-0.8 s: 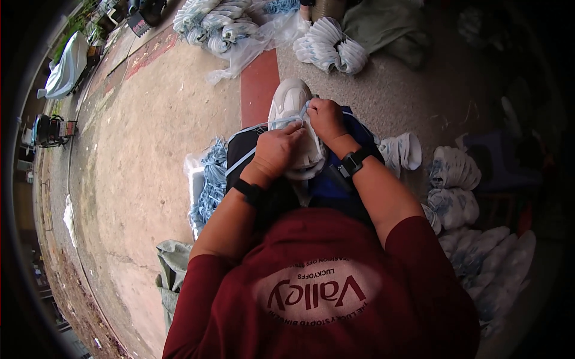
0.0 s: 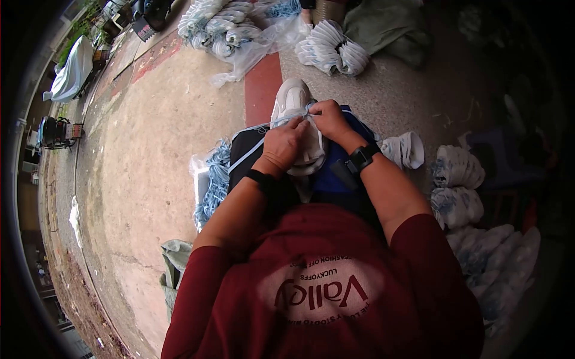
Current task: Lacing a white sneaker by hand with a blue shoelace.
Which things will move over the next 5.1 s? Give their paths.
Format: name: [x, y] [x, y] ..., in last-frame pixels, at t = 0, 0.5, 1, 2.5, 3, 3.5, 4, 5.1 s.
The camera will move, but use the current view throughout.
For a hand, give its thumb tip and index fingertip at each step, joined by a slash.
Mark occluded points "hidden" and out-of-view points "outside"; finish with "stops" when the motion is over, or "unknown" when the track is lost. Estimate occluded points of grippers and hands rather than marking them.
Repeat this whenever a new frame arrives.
light blue shoelace: [302, 114] [302, 111] [286, 126] [289, 114] [293, 114] [294, 117] [294, 119] [302, 125]
left hand: [302, 134]/[307, 123] [297, 121]/[297, 116] [297, 181]/[293, 179] [284, 112]/[282, 110] [286, 112]/[284, 111] [298, 121]/[294, 121] [288, 123]/[288, 119] [285, 123]/[283, 116]
right hand: [313, 115]/[311, 114] [309, 116]/[306, 115] [308, 118]/[306, 113] [300, 124]/[296, 113] [299, 125]/[295, 112] [301, 121]/[298, 114] [294, 127]/[296, 115] [330, 152]/[339, 158]

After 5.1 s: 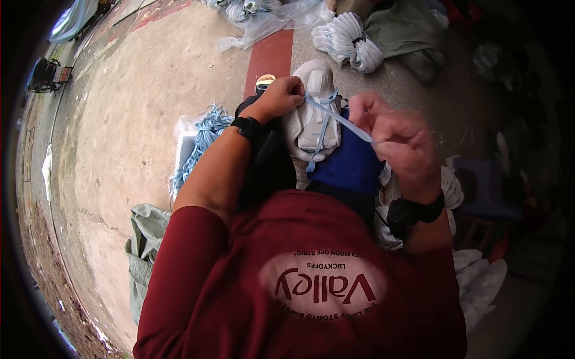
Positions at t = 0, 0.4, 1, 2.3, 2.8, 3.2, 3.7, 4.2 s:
white sneaker: [314, 113] [315, 107] [334, 129] [309, 109] stops
light blue shoelace: [329, 109] [335, 109] [361, 119] [388, 161] [342, 237] [339, 191] [333, 190] [328, 189]
left hand: [300, 102]/[301, 95] [314, 152]/[323, 149] [360, 134]/[358, 129] [360, 131]/[356, 115] [355, 176]/[340, 171] [351, 177]/[336, 176] [351, 170]/[328, 172] [346, 172]/[323, 175]
right hand: [373, 148]/[377, 155] [399, 117]/[388, 118] [365, 123]/[357, 120] unknown

